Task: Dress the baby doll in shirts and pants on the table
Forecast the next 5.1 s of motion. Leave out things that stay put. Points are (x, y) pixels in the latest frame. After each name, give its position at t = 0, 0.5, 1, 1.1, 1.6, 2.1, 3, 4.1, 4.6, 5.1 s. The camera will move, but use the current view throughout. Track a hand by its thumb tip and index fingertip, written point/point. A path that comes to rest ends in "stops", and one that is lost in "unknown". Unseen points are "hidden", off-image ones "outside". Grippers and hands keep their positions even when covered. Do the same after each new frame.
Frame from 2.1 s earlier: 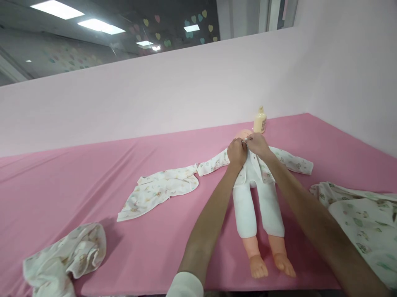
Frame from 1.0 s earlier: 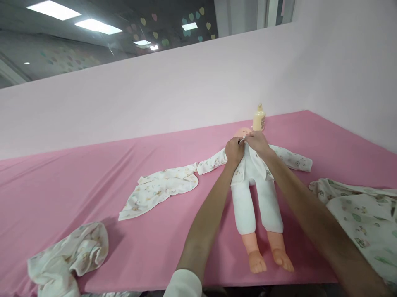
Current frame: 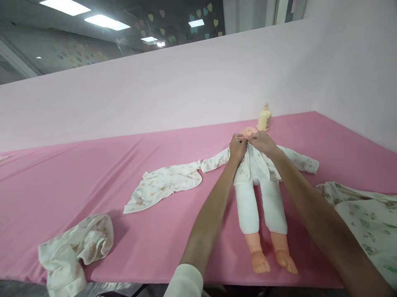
white printed long-sleeved baby shirt: (256, 163) (255, 163) (257, 163) (258, 163) (263, 157) (264, 157) (263, 158) (260, 157) (259, 157) (255, 159)
left hand: (245, 140)/(243, 136) (244, 141)/(243, 137) (246, 142)/(249, 139) (248, 144)/(248, 141) (247, 148)/(249, 149) (249, 143)/(250, 148) (250, 142)/(249, 148) (250, 146)/(247, 152) (249, 145)/(247, 151) (248, 146)/(247, 147)

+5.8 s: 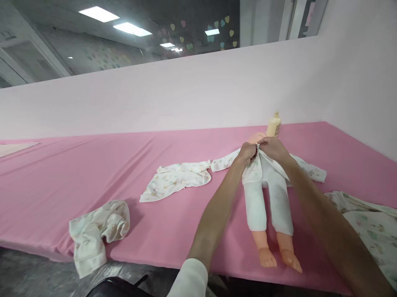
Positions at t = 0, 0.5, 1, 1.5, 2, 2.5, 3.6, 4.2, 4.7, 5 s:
left hand: (259, 148)/(255, 149) (256, 147)/(256, 148) (267, 161)/(259, 163) (254, 162)/(256, 164) (255, 157)/(256, 161) (264, 164)/(259, 166) (260, 156)/(260, 160) (257, 156)/(258, 162) (259, 157)/(257, 161) (258, 156)/(254, 160)

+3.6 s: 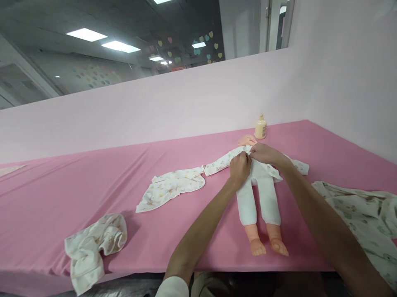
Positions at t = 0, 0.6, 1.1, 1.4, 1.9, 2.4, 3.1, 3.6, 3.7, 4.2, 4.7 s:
white printed long-sleeved baby shirt: (255, 164) (255, 165) (255, 165) (254, 165) (253, 165) (253, 166) (255, 166) (255, 168) (254, 167) (252, 161) (250, 157)
left hand: (247, 157)/(248, 160) (245, 157)/(246, 162) (246, 158)/(245, 161) (245, 157)/(242, 161) (243, 157)/(240, 161) (243, 157)/(242, 161) (249, 165)/(246, 167) (253, 181)/(246, 176) (251, 185)/(246, 177) (242, 180)/(236, 177) (233, 162)/(234, 164)
right hand: (255, 158)/(259, 154) (254, 156)/(253, 157) (250, 155)/(250, 157) (249, 155)/(249, 157) (249, 154)/(248, 157) (249, 159)/(248, 162) (250, 154)/(251, 157) (247, 159)/(247, 158) (247, 158)/(246, 155) (265, 153)/(262, 151) (266, 162)/(265, 167)

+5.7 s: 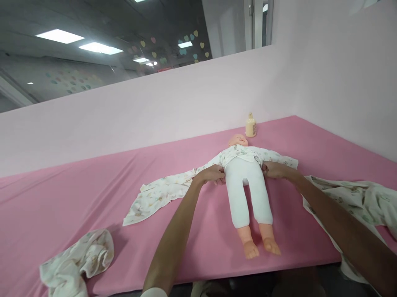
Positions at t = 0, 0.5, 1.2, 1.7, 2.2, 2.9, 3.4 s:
white baby pants with green print: (356, 205) (356, 205) (356, 205) (356, 205) (356, 205) (352, 220) (389, 239)
left hand: (222, 180)/(226, 180) (221, 179)/(224, 180) (220, 170)/(222, 171) (219, 168)/(222, 170) (217, 165)/(220, 164) (214, 164)/(213, 168) (276, 189)/(272, 167)
right hand: (266, 179)/(265, 174) (264, 178)/(262, 177) (264, 168)/(263, 163) (262, 162)/(261, 160) (261, 161)/(263, 159) (334, 186)/(349, 182) (329, 153)/(330, 159)

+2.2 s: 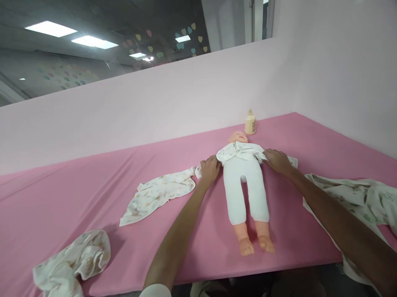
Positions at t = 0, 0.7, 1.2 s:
white baby pants with green print: (355, 204) (355, 219) outside
left hand: (216, 163)/(219, 162) (213, 162)/(212, 166) (278, 190)/(273, 166)
right hand: (261, 159)/(263, 157) (336, 184)/(351, 181) (335, 152)/(336, 158)

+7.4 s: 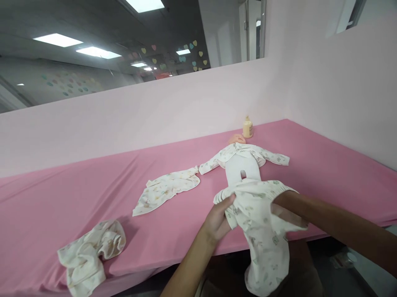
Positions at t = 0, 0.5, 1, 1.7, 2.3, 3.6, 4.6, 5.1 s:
white baby pants with green print: (263, 224) (264, 223) (248, 230) (247, 252) (247, 268) (251, 247) (247, 245) (246, 240)
left hand: (237, 195)/(249, 191) (251, 195)/(258, 192) (218, 206)/(221, 204) (225, 233)/(227, 231) (222, 231)/(224, 243) (227, 205)/(233, 197) (226, 207)/(225, 199) (236, 209)/(238, 218)

